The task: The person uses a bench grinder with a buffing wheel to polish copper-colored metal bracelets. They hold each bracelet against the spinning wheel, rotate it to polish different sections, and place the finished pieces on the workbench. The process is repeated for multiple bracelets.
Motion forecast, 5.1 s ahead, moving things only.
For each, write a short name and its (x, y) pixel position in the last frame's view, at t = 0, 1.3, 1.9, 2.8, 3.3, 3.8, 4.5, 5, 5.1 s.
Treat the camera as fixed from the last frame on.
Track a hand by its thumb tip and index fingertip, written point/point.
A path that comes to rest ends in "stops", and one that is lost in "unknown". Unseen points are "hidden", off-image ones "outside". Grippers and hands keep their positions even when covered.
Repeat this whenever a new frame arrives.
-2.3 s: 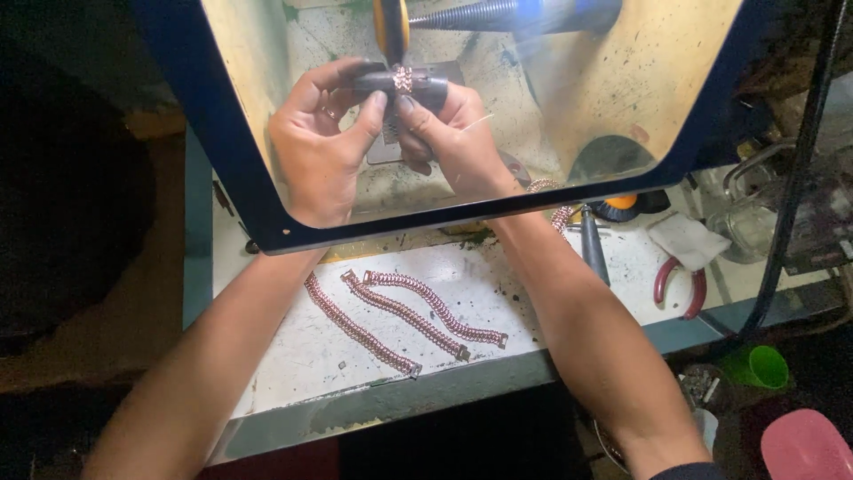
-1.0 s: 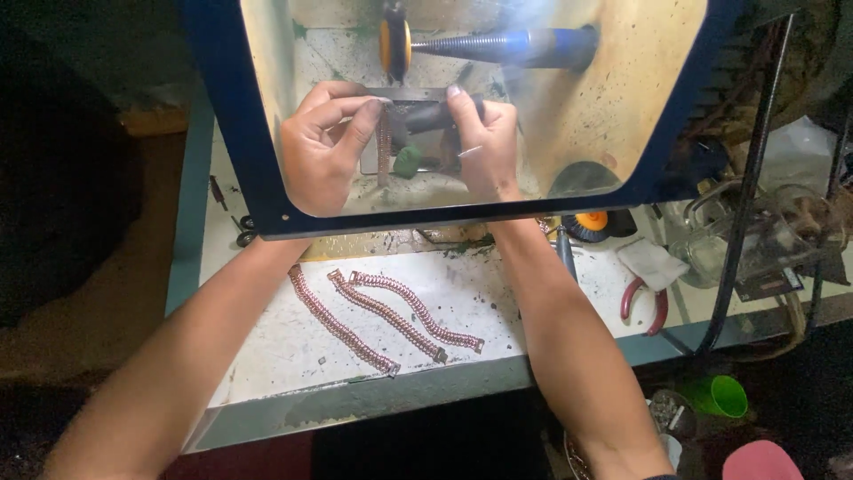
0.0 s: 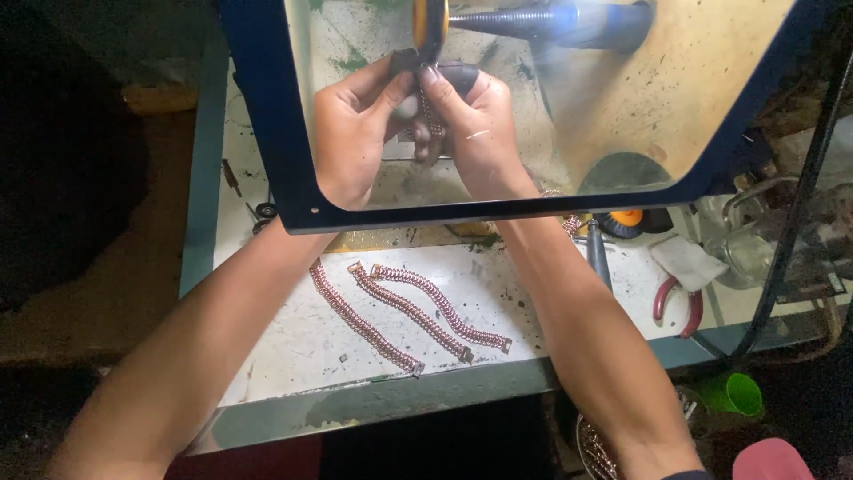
copper chain bracelet: (431, 109) (427, 101) (429, 83) (435, 78) (436, 70) stops
left hand: (415, 75)/(422, 48) (401, 68)/(417, 50) (404, 70)/(419, 52) (405, 71)/(419, 46) (405, 68)/(414, 47) (401, 66)/(407, 45) stops
right hand: (423, 72)/(410, 94) (418, 81)/(397, 83) (418, 92)/(399, 87) (425, 82)/(408, 90) (433, 64)/(407, 100) (424, 74)/(400, 90) (422, 82)/(397, 80) (422, 70)/(403, 94) (418, 78)/(394, 82)

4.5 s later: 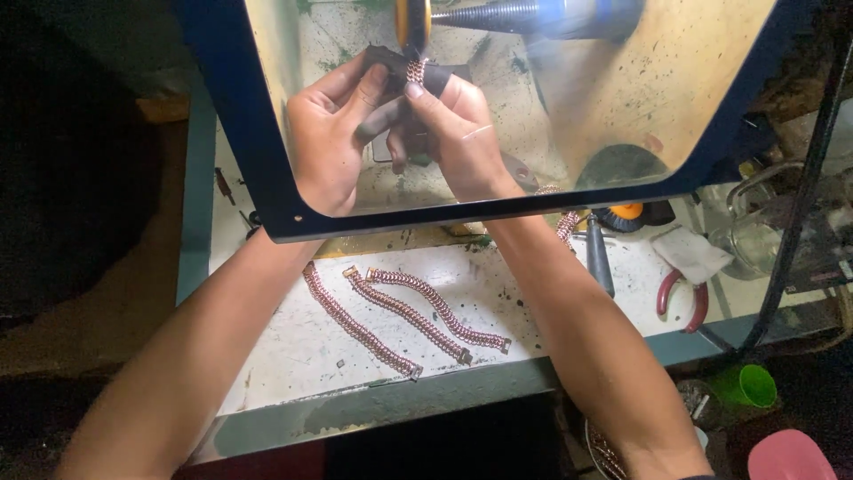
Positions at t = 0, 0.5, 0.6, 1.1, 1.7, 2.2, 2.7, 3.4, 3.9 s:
copper chain bracelet: (416, 73) (416, 70) (416, 71) (405, 75) (403, 72) (406, 128) (461, 239) (468, 393) (468, 393)
left hand: (382, 70)/(386, 46) (382, 70)/(386, 46) (381, 69)/(388, 47) (381, 71)/(390, 48) (381, 73)/(389, 50) (361, 71)/(394, 75) (405, 150)/(399, 131) (352, 302)/(374, 269) (260, 351)/(266, 333)
right hand: (405, 85)/(381, 83) (404, 73)/(388, 97) (401, 80)/(378, 85) (396, 85)/(382, 97) (396, 66)/(417, 117) (399, 134)/(418, 168) (479, 266)/(481, 275) (552, 359)/(592, 406) (631, 321)/(642, 286)

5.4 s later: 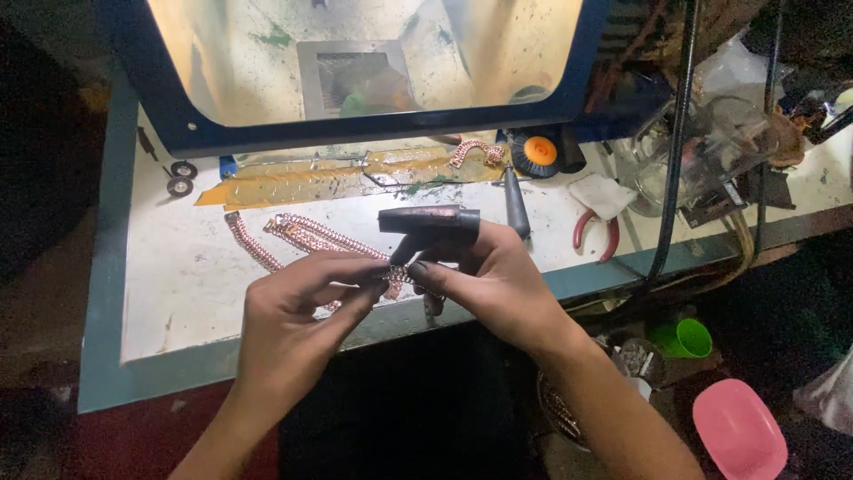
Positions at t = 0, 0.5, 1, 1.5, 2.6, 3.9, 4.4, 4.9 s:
copper chain bracelet: (399, 275) (383, 230) (377, 199) (387, 192) (392, 193) (394, 207) (389, 206) (385, 203)
left hand: (382, 296)/(385, 258) (329, 236)/(336, 212) (314, 168)/(330, 158) (343, 149)/(352, 141) (339, 152)/(346, 138) (340, 151)/(348, 145) (336, 147)/(343, 141) (336, 144)/(344, 141)
right hand: (408, 270)/(391, 222) (412, 250)/(406, 198) (421, 220)/(438, 212) (427, 223)/(437, 200) (436, 228)/(445, 207) (440, 249)/(441, 204) (440, 248)/(437, 206) (427, 253)/(418, 219)

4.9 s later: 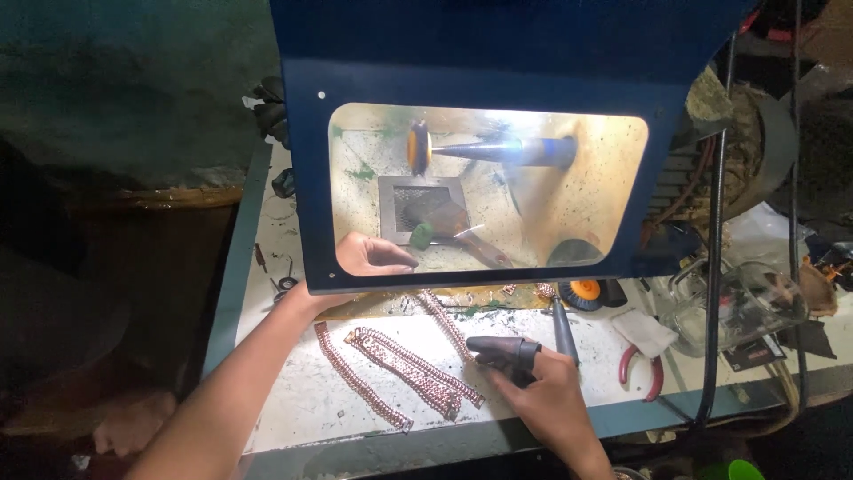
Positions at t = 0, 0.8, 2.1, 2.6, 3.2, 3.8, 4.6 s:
copper chain bracelet: (444, 320) (443, 325) (436, 324) (439, 324) (440, 325) (438, 322) (421, 261)
green polishing compound lump: (421, 236) (421, 236) hidden (417, 197) (425, 186) (428, 185) hidden
left hand: (411, 270)/(415, 265) (409, 270)/(416, 263) (411, 274)/(419, 255) (412, 272)/(418, 255) (414, 272)/(420, 254) (411, 270)/(418, 237) (412, 214)/(404, 189)
right hand: (483, 373)/(475, 340) (476, 383)/(472, 340) (423, 249)/(430, 237) (404, 208)/(430, 176) (414, 187)/(441, 159) (418, 186)/(447, 157) (396, 208)/(398, 221)

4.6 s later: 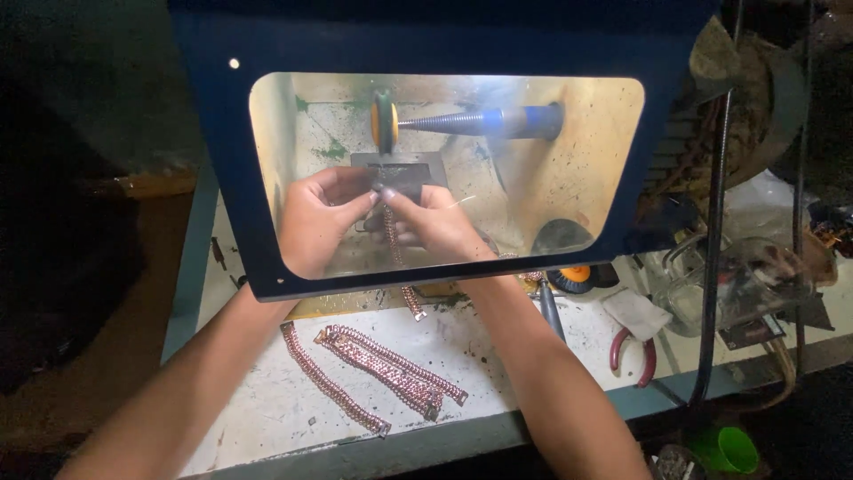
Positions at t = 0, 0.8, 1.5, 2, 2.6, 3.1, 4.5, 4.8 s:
copper chain bracelet: (395, 249) (398, 203) (396, 197) (395, 194) (390, 169) stops
left hand: (383, 198)/(373, 169) (380, 159)/(379, 146) (389, 158)/(382, 140) (387, 159)/(381, 143) stops
right hand: (363, 193)/(367, 206) (378, 162)/(371, 166) (378, 164)/(371, 174) (383, 166)/(374, 170) (382, 167)/(374, 169) (386, 169)/(376, 176) (386, 169)/(375, 174) (385, 170)/(373, 170)

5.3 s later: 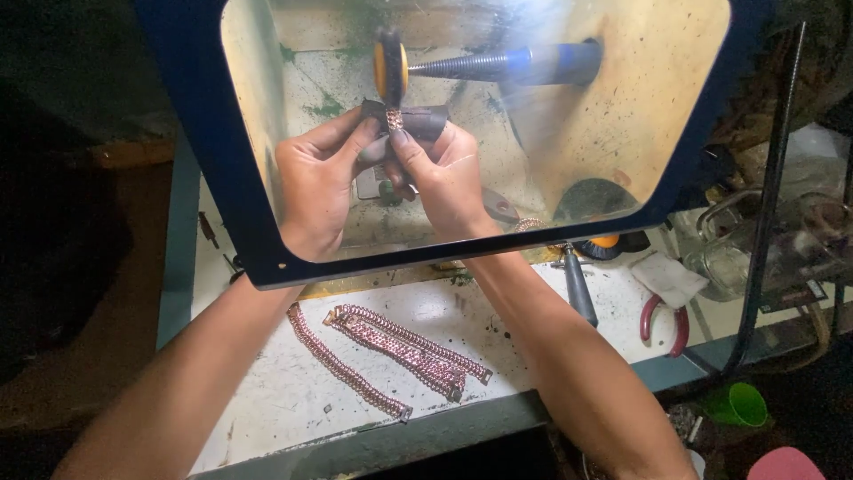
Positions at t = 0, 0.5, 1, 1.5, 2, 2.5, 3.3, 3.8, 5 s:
copper chain bracelet: (395, 123) (395, 124) (394, 125) (392, 119) (391, 121) (387, 122) (395, 127) (401, 166) (404, 174)
left hand: (389, 115)/(379, 98) (389, 116)/(382, 99) (385, 115)/(379, 98) (389, 115)/(382, 96) (382, 114)/(376, 96) (375, 120)/(375, 96) (388, 142)/(370, 108) (396, 141)/(395, 133) (382, 123)/(382, 98)
right hand: (391, 128)/(376, 124) (389, 130)/(376, 123) (389, 135)/(379, 122) (389, 121)/(376, 129) (384, 117)/(374, 137) (391, 115)/(419, 150) (393, 124)/(404, 158) (395, 142)/(401, 173) (388, 119)/(385, 147)

